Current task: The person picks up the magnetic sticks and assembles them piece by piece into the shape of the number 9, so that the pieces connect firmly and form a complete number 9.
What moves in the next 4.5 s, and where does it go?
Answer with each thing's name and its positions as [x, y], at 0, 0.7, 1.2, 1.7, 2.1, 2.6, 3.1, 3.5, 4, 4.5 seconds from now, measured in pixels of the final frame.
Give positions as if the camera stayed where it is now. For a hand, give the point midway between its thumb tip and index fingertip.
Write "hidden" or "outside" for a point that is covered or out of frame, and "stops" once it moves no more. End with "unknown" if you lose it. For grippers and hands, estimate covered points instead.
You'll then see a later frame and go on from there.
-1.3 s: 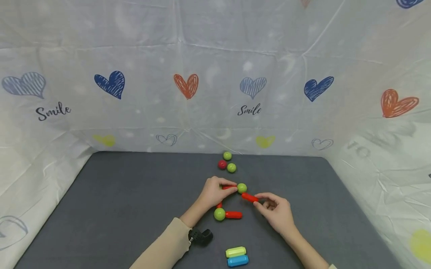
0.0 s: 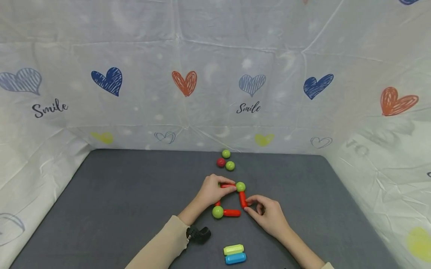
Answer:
green magnetic ball: [230, 166] [230, 166] [230, 166] [230, 166] [230, 165] [230, 165] [236, 165] [253, 175] [252, 203] [246, 211]
right hand: [244, 207] [243, 205] [244, 187] [233, 167] [226, 165] [225, 165] [232, 165] [248, 175] [248, 204] [243, 213]

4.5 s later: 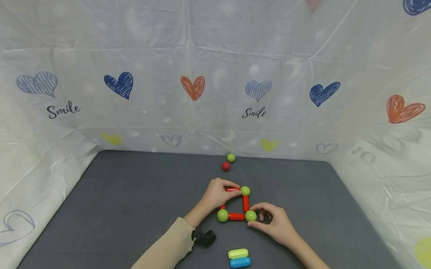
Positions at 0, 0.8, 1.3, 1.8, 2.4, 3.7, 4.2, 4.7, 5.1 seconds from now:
red magnetic stick: [223, 207] [223, 207] [223, 207] [220, 198] [220, 198] [221, 202] stops
left hand: [240, 190] [231, 178] [230, 201] [236, 220] [235, 220] [223, 203] stops
right hand: [248, 218] [247, 219] [246, 219] [246, 218] [246, 219] [245, 220] [249, 211] [248, 190] [243, 189]

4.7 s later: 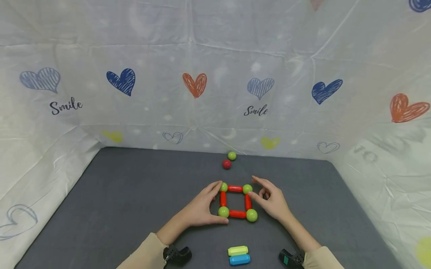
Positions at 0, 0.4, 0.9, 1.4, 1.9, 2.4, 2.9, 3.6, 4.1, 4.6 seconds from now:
red magnetic stick: [249, 202] [249, 202] [249, 202] [250, 201] [249, 201] [249, 199] [248, 195] [246, 189] stops
green magnetic ball: [252, 215] [252, 215] [252, 215] [251, 214] [251, 213] [251, 213] [250, 208] [247, 202] stops
green magnetic ball: [247, 189] [247, 189] [248, 189] [248, 189] [247, 188] [247, 187] [246, 184] [245, 179] stops
green magnetic ball: [224, 212] [224, 212] [224, 212] [224, 212] [223, 212] [224, 213] [224, 208] [221, 201] stops
green magnetic ball: [224, 187] [225, 187] [224, 187] [225, 187] [225, 187] [224, 188] [224, 184] [223, 178] stops
red magnetic stick: [238, 214] [238, 214] [238, 214] [238, 213] [237, 213] [238, 214] [237, 209] [235, 201] stops
red magnetic stick: [235, 188] [235, 188] [235, 188] [235, 188] [235, 188] [236, 188] [235, 184] [233, 179] stops
red magnetic stick: [223, 199] [223, 199] [223, 199] [223, 199] [223, 198] [224, 199] [223, 195] [221, 189] stops
left hand: [225, 200] [225, 200] [225, 200] [225, 201] [225, 201] [225, 201] [224, 197] [222, 190] stops
right hand: [249, 187] [245, 186] [244, 189] [247, 203] [246, 202] [246, 201] [245, 198] [244, 193] [244, 193] [254, 190]

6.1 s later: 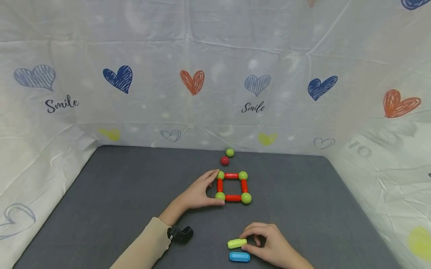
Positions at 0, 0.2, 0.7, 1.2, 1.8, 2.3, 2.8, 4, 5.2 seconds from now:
green magnetic ball: [230, 152] [230, 152] [230, 152] [230, 152] [230, 152] [230, 152] [230, 152] [228, 153] [235, 166]
yellow-green magnetic stick: [237, 243] [243, 228] [258, 212] [256, 209] [248, 210] stops
right hand: [239, 244] [244, 231] [258, 217] [256, 214] [247, 215] [246, 217] [248, 211] [229, 151] [235, 167]

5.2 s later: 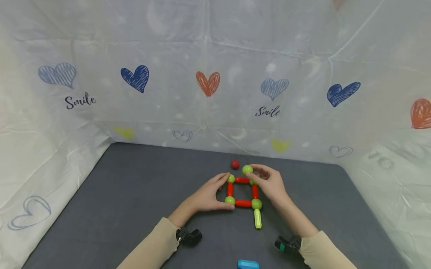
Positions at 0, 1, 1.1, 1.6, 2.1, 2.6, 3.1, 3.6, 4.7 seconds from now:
green magnetic ball: [247, 170] [261, 236] stops
left hand: [231, 190] [231, 190] [231, 190] [231, 190] [231, 189] [251, 191] [259, 213] [257, 216] [235, 179]
right hand: [247, 171] [259, 236] stops

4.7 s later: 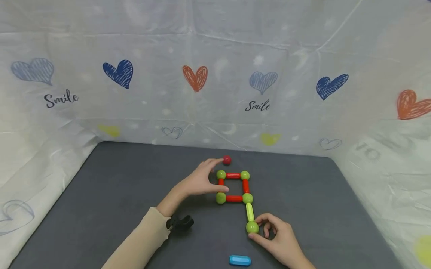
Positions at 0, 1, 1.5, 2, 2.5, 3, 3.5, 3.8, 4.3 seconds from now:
left hand: [226, 175] [219, 186] [218, 186] [219, 186] [215, 179] [226, 227] [237, 265] [237, 265] [234, 256]
right hand: [250, 230] [251, 222] [246, 181] [243, 186] stops

